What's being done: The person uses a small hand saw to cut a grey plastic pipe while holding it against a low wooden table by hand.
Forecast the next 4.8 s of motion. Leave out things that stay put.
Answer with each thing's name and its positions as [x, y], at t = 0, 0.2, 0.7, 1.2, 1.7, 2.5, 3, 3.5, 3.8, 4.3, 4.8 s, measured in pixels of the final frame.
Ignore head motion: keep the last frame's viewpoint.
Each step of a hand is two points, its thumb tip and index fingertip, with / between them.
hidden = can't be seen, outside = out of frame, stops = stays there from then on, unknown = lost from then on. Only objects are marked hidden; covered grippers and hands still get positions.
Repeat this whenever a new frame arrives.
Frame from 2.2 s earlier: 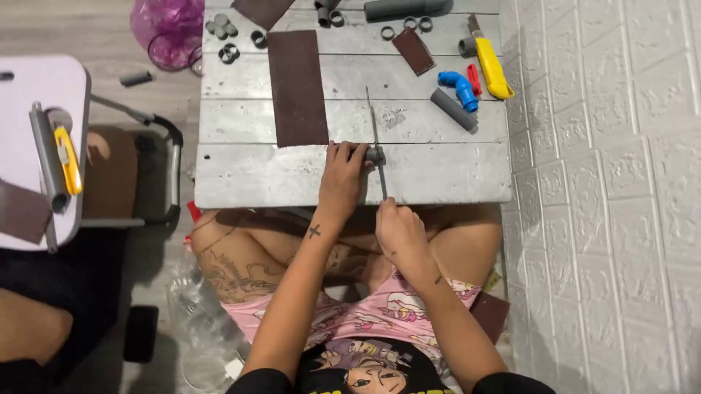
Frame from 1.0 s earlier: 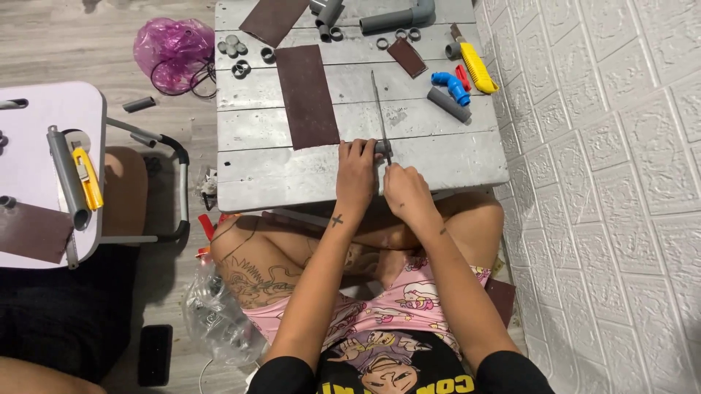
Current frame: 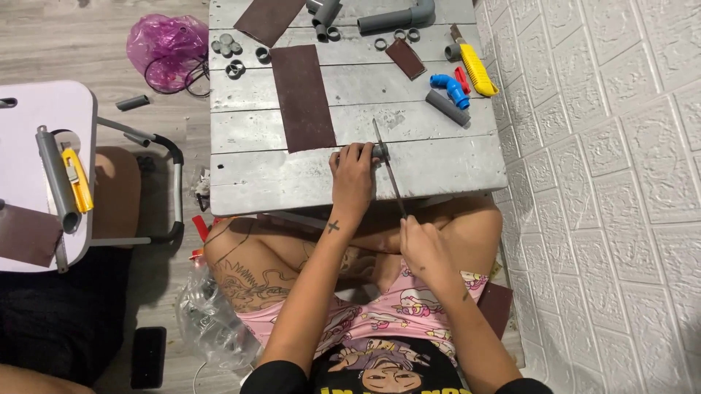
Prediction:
thin hand saw blade with black grip: [391, 174] [377, 134] [390, 171] [396, 180] [464, 199] [436, 182] [430, 185] [424, 167] [406, 148] [401, 143] [399, 139]
short grey plastic pipe: [375, 151] [374, 151] [373, 152] [375, 153] [376, 174] [389, 172] [396, 166] stops
left hand: [376, 159]/[371, 147] [377, 159]/[371, 146] [376, 160]/[371, 148] [378, 162]/[373, 149] [375, 184]/[373, 162] [397, 177]/[389, 166] [396, 172]/[390, 157] stops
right hand: [403, 222]/[408, 237] [393, 180]/[394, 196] [399, 222]/[404, 236] [410, 228]/[411, 244] [471, 251]/[470, 271] [445, 239]/[444, 235] [442, 235]/[442, 240] [431, 222]/[435, 229] [416, 200]/[418, 212] [413, 191]/[417, 209] [413, 188]/[416, 208]

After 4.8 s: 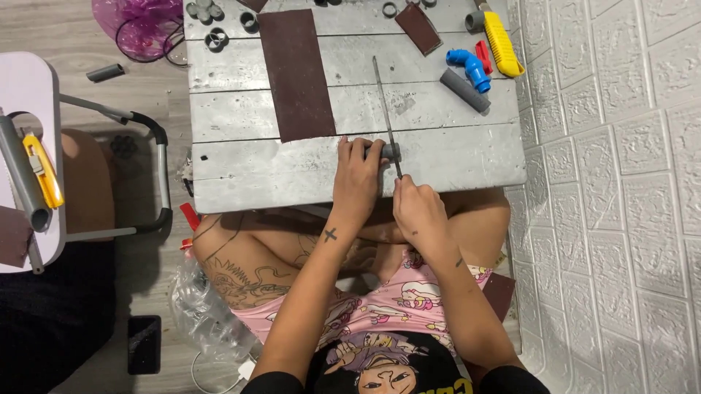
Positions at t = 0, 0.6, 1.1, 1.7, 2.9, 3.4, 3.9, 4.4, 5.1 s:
thin hand saw blade with black grip: [388, 123] [406, 195] [397, 162] [430, 138] [420, 137] [395, 45] [360, 35] [357, 67] [376, 38]
short grey plastic pipe: [384, 151] [385, 150] [384, 149] [379, 143] [382, 163] [355, 79] [340, 56] [344, 54] [335, 47]
left hand: [386, 158]/[380, 143] [379, 154]/[380, 143] [386, 157]/[378, 142] [377, 138]/[363, 130] [386, 177]/[376, 142] [358, 92]/[350, 69] [348, 66]/[337, 54] [348, 64]/[336, 49] [348, 57]/[330, 43]
right hand: [400, 178]/[404, 198] [412, 255]/[420, 273] [398, 229]/[404, 235] [445, 185]/[458, 185] [454, 183]/[462, 169] [427, 94]/[416, 87] [392, 84]/[389, 80] [385, 99]/[384, 96] [400, 84]/[403, 72]

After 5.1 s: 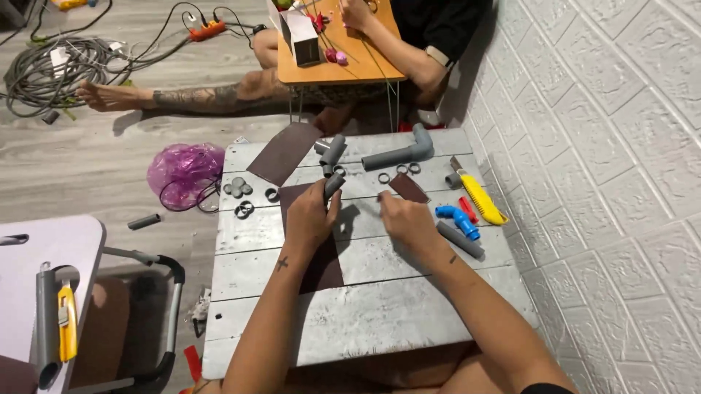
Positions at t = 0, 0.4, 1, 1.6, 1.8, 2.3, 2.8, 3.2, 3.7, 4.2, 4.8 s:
thin hand saw blade with black grip: [361, 178] [357, 172] [350, 162] [382, 180] [368, 194] [367, 193] [370, 199] [384, 244] [383, 237] [371, 202] [385, 227]
short grey plastic pipe: [331, 187] [332, 190] [334, 196] [366, 216] [367, 215] [368, 215] [368, 214] [369, 215] [368, 215] [367, 211] [374, 215]
left hand: [340, 193]/[327, 185] [342, 194]/[330, 189] [347, 202]/[330, 193] [365, 223]/[359, 212] [366, 220]/[362, 209] [368, 222]/[364, 212] [369, 219]/[364, 211] [371, 222]/[365, 213] [370, 223]/[365, 213] [369, 218]/[363, 207] [378, 224]/[372, 210]
right hand: [384, 209]/[385, 199] [399, 197]/[398, 192] [385, 217]/[389, 210] [397, 235]/[403, 244] [385, 245]/[389, 256] [385, 241]/[388, 252] [386, 248]/[390, 258] [399, 300]/[404, 305] [396, 292]/[401, 300] [385, 253]/[389, 262] [390, 284]/[398, 290]

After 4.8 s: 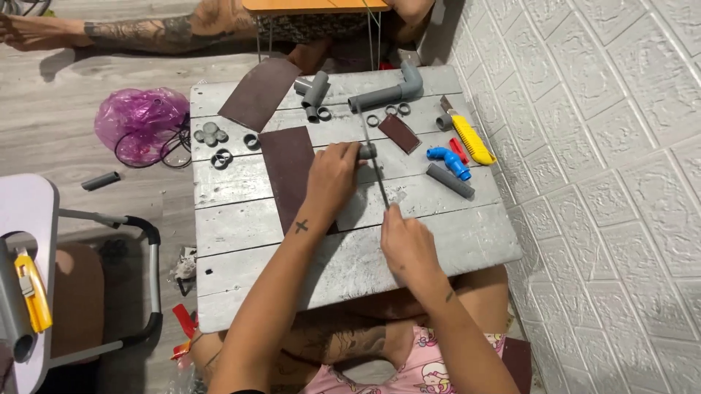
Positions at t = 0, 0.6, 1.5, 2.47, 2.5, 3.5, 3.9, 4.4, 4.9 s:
thin hand saw blade with black grip: [375, 162] [373, 190] [306, 140] [312, 122] [312, 124] [313, 124] [312, 131] [294, 137] [286, 141]
short grey plastic pipe: [361, 152] [343, 139] [281, 126] [313, 141] [313, 142] [317, 141] [308, 138] [272, 127] [247, 121]
left hand: [366, 161]/[359, 148] [349, 145]/[338, 134] [287, 137]/[276, 125] [323, 149]/[307, 133] [324, 150]/[308, 134] [326, 147]/[309, 133] [319, 144]/[300, 136] [283, 134]/[266, 126] [259, 127]/[241, 121]
right hand: [381, 216]/[388, 223] [396, 245]/[398, 250] [347, 179]/[345, 173] [342, 163]/[347, 167] [341, 163]/[347, 166] [342, 166]/[347, 163] [343, 170]/[343, 158] [336, 175]/[338, 171] [338, 183]/[340, 180]

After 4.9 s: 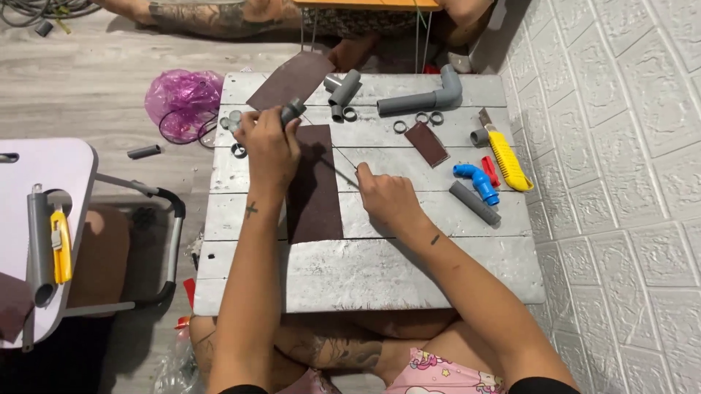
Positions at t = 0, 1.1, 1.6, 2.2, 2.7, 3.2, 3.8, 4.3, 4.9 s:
thin hand saw blade with black grip: [321, 136] [325, 137] [315, 136] [307, 129] [328, 102] [324, 109] stops
short grey plastic pipe: [288, 113] [293, 115] [283, 111] [270, 112] [263, 110] [325, 125] [330, 126] [326, 123] [311, 119]
left hand: [297, 119]/[283, 112] [303, 121]/[289, 111] [295, 116]/[279, 107] [283, 119]/[266, 108] [276, 116]/[260, 108] [337, 131]/[320, 120] [334, 129]/[324, 125] [340, 129]/[325, 122] [320, 125]/[308, 113]
right hand: [365, 182]/[367, 180] [363, 181]/[366, 178] [356, 181]/[354, 180] [366, 178]/[364, 177] [369, 166]/[374, 168] stops

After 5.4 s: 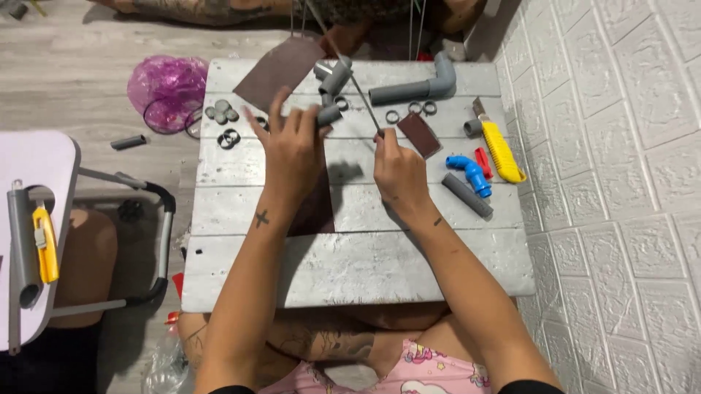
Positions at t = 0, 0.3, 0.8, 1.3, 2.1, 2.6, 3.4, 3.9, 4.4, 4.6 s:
thin hand saw blade with black grip: [345, 68] [343, 76] [373, 205] [354, 228] [374, 281] [370, 259] [367, 246] [375, 275] [366, 227] [362, 204]
short grey plastic pipe: [325, 116] [385, 273] [359, 259] [353, 245] [352, 235] [354, 233] [354, 228] [358, 232] stops
left hand: [334, 127]/[319, 110] [395, 289]/[403, 248] [359, 269]/[355, 251] [355, 253]/[348, 236] [355, 244]/[348, 229] [357, 243]/[349, 231] [356, 240]/[349, 227] [356, 242]/[352, 228] stops
right hand: [382, 141]/[381, 144] [372, 146]/[371, 151] [399, 267]/[396, 269] [363, 294]/[364, 291] [378, 354]/[386, 343] [372, 327]/[376, 324] [378, 315]/[378, 315] [385, 344]/[386, 336] [374, 288]/[374, 292] [375, 261]/[374, 266]

